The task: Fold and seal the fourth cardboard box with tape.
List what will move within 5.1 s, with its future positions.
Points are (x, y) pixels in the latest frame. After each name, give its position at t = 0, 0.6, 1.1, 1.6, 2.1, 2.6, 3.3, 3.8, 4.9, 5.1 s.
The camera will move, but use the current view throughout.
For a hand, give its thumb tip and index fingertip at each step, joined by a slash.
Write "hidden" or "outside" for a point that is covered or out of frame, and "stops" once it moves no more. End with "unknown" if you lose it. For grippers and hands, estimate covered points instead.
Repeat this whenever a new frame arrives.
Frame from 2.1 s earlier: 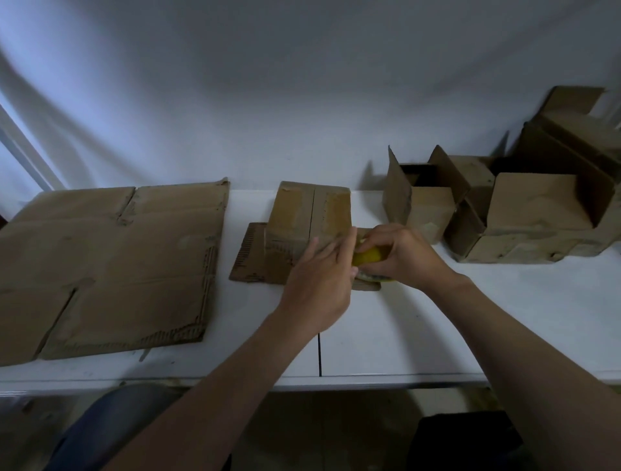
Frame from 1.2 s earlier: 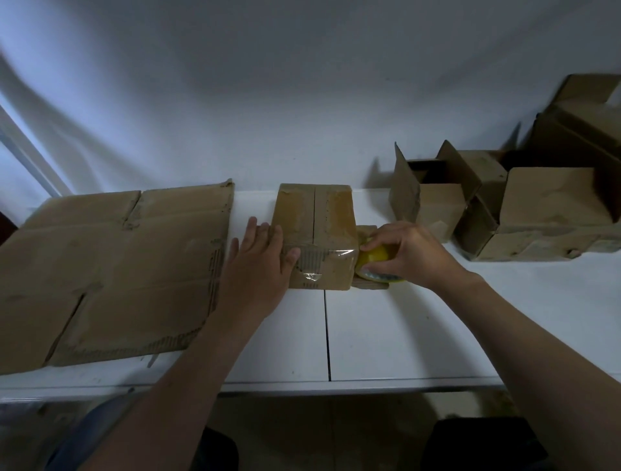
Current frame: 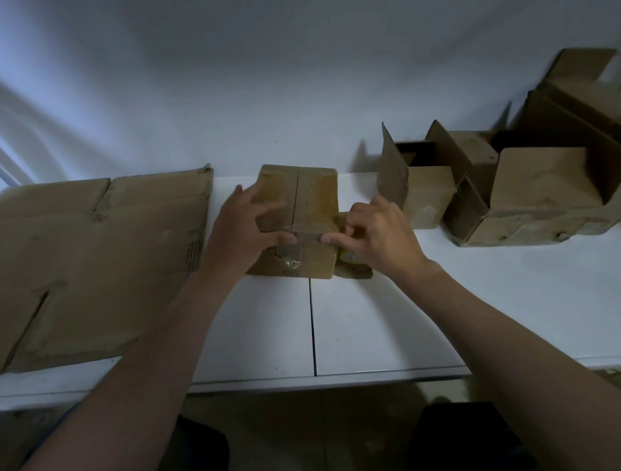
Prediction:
small cardboard box with white label: (295, 221) (288, 221) (288, 220) (280, 217) (276, 212) (276, 213) (287, 207) (297, 201) stops
yellow tape roll: (353, 253) (345, 253) (342, 252) (334, 248) (328, 248) (336, 259) (308, 265) (304, 262) stops
small white oval cutter: hidden hidden hidden hidden hidden hidden hidden hidden (335, 271) (341, 242)
left hand: (302, 238)/(287, 202) (243, 237)/(243, 232) (260, 262)/(244, 227) (257, 228)/(234, 214) (292, 239)/(293, 229) (292, 237)/(293, 230) (277, 238)/(280, 215) (270, 221)/(274, 206) (296, 241)/(275, 235) (301, 244)/(283, 231)
right hand: (324, 235)/(354, 239) (321, 233)/(350, 240) (319, 234)/(348, 242) (310, 240)/(320, 245) (317, 260)/(323, 227) (316, 263)/(319, 231) (296, 273)/(311, 239) (302, 245)/(302, 238) (341, 278)/(347, 266) (343, 244)/(340, 240)

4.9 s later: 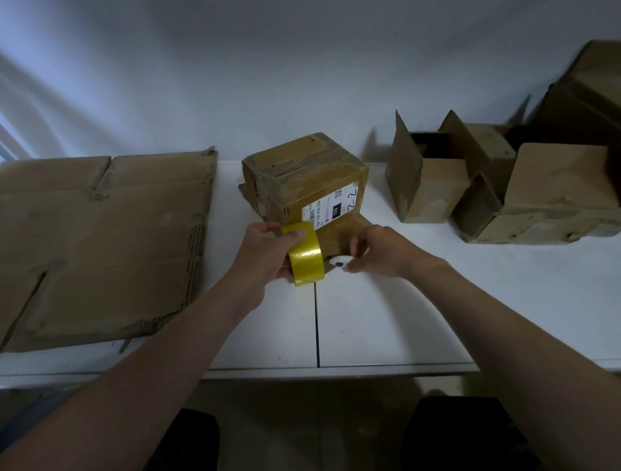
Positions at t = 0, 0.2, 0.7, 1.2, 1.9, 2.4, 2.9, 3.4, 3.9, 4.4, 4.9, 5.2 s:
small cardboard box with white label: (306, 189) (306, 189) (298, 192) (307, 249) (308, 245) stops
yellow tape roll: (303, 253) (307, 254) (298, 251) (270, 319) (286, 340) (294, 342) (293, 346) (291, 349) (290, 350) (231, 318) (216, 273) (223, 274)
small white oval cutter: (342, 262) (350, 234) (334, 183) (337, 232) (268, 274) (262, 260) (267, 297) (263, 303) (308, 292) (317, 217) (318, 189) (318, 172)
left hand: (305, 230)/(282, 223) (309, 233)/(291, 220) (306, 230)/(291, 220) (271, 289)/(266, 277) (281, 297)/(280, 298) (286, 300)/(286, 295) (283, 302)/(284, 299) (281, 303)/(284, 301) (282, 307)/(282, 305) (226, 271)/(222, 267) (214, 235)/(209, 226) (225, 236)/(220, 228)
right hand: (348, 270)/(354, 258) (352, 235)/(349, 231) (339, 178)/(338, 186) (346, 221)/(352, 227) (273, 263)/(274, 265) (270, 257)/(267, 248) (270, 299)/(271, 289) (263, 307)/(267, 300) (319, 300)/(317, 297) (316, 211)/(320, 213) (262, 250)/(273, 245) (268, 269)/(281, 246)

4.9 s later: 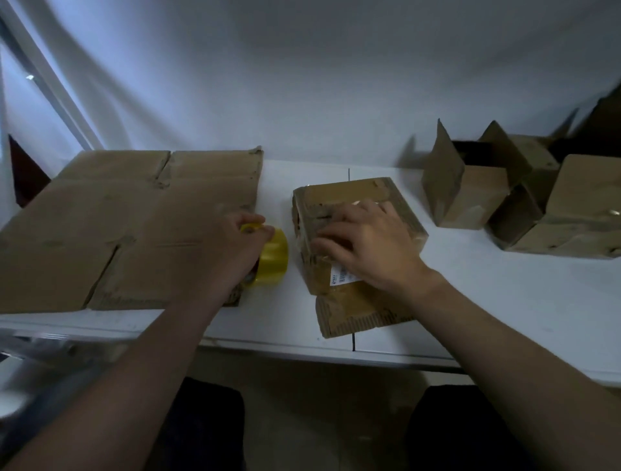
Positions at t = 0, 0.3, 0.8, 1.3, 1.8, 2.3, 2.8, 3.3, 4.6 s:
small cardboard box with white label: (355, 238) (355, 238) (356, 236) (353, 210) (357, 194) stops
yellow tape roll: (268, 255) (274, 257) (267, 259) (291, 256) (337, 259) (345, 264) (341, 265) (344, 264) (307, 275)
small white oval cutter: (368, 185) (370, 170) stops
left hand: (269, 221)/(265, 214) (279, 223)/(274, 216) (269, 223)/(264, 216) (295, 220)/(291, 215) (342, 245)/(342, 220) (343, 226)/(340, 221) (335, 223)/(335, 230) (341, 227)/(337, 224) (330, 278)/(322, 262)
right hand: (315, 235)/(321, 234) (316, 254)/(326, 236) (309, 249)/(331, 243) (353, 234)/(357, 219) (342, 221)/(343, 223) (352, 223)/(352, 229) (352, 220)/(368, 176) (350, 233)/(347, 228) (373, 178)/(365, 162)

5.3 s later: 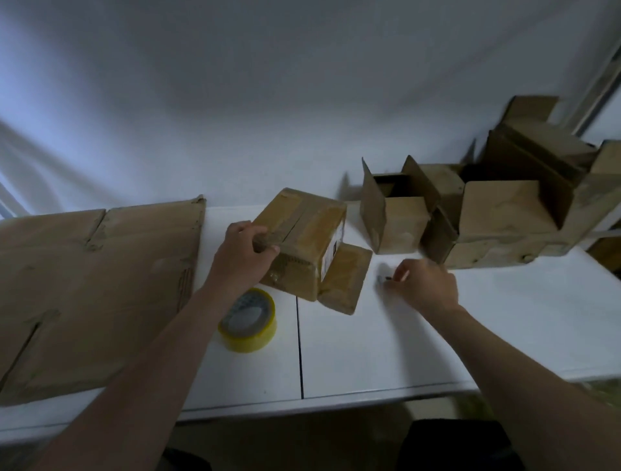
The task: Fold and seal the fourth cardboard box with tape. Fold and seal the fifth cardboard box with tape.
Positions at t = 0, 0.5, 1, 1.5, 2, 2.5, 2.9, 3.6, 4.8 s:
small cardboard box with white label: (301, 243) (304, 245) (288, 193) (306, 192) (336, 207) stops
yellow tape roll: (247, 320) (247, 320) (247, 320) (247, 320) (247, 320) (247, 321) (319, 301) (355, 297) (355, 297)
large brown cardboard box: (82, 296) (82, 296) (82, 296) (82, 296) (82, 296) (82, 296) (82, 296) (72, 295) (105, 232)
left hand: (277, 245)/(267, 227) (271, 223)/(257, 201) (250, 178)/(255, 161) (258, 218)/(260, 200) (315, 247)/(312, 226) (219, 292)/(234, 266) (212, 310)/(219, 279) (121, 393)/(139, 315) outside
right hand: (383, 280)/(394, 283) (334, 222)/(341, 214) (342, 159)/(326, 164) (343, 218)/(339, 200) (353, 253)/(353, 248) (229, 331)/(237, 293) (302, 312)/(312, 272) (205, 333)/(214, 296) (185, 127)/(196, 135)

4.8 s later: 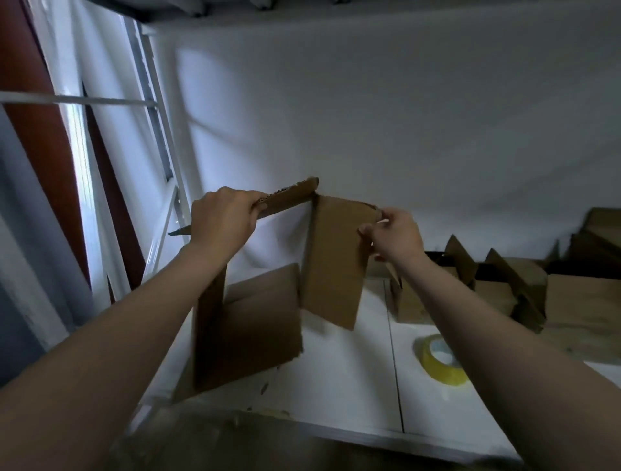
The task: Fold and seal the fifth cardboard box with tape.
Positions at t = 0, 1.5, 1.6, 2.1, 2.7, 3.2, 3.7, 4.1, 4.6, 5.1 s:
large brown cardboard box: (277, 277) (307, 284) (307, 284) (288, 282) (271, 293) (266, 296) (253, 282) (239, 282) (243, 283) (242, 287)
left hand: (261, 197)/(267, 192) (242, 238)/(232, 245) (240, 239)/(231, 249) (206, 291)/(202, 303) (225, 344)/(213, 341) (198, 351)/(196, 357) (209, 348)/(188, 347) (240, 330)/(204, 327) (205, 337)/(196, 330) (216, 327)/(196, 326)
right hand: (361, 223)/(367, 228) (284, 390)/(275, 291) (284, 366)/(284, 280) (269, 313)/(296, 252) (252, 329)/(259, 285) (257, 387)/(236, 334) (251, 324)/(250, 308) (257, 327)/(249, 318) (322, 303)/(327, 289) (273, 306)/(295, 298)

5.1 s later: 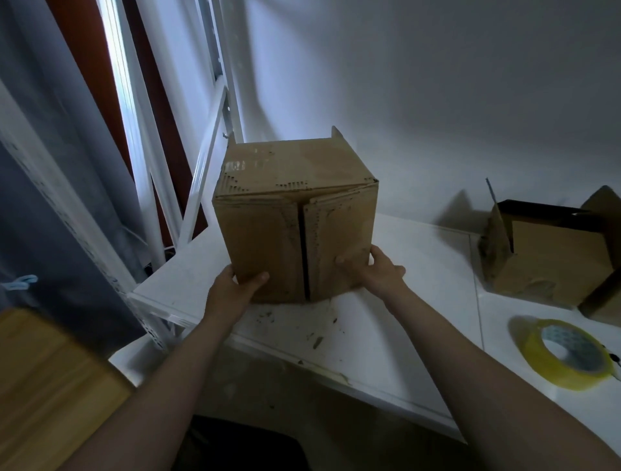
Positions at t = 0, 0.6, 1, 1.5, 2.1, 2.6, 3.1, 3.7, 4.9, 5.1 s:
yellow tape roll: (568, 353) (568, 353) (568, 353) (568, 353) (568, 353) (568, 353) (568, 353) (568, 353) (535, 214) (516, 218)
large brown cardboard box: (296, 221) (389, 167) (386, 203) (362, 244) (373, 270) (376, 286) (454, 352) (454, 336) (471, 325) (488, 324)
left hand: (268, 267)/(246, 262) (310, 132)/(294, 118) (335, 117)/(334, 105) (307, 203)/(290, 189) (375, 251)/(379, 245) (352, 211)/(331, 194) (417, 278)/(385, 248) (506, 284)/(468, 249) (482, 237)/(467, 219) (503, 233)/(474, 228)
right hand: (338, 253)/(363, 245) (486, 152)/(506, 134) (495, 179)/(489, 167) (423, 214)/(424, 202) (398, 217)/(395, 235) (390, 314)/(399, 241) (541, 377)/(481, 268) outside (557, 203)/(562, 233) (522, 208)/(552, 195)

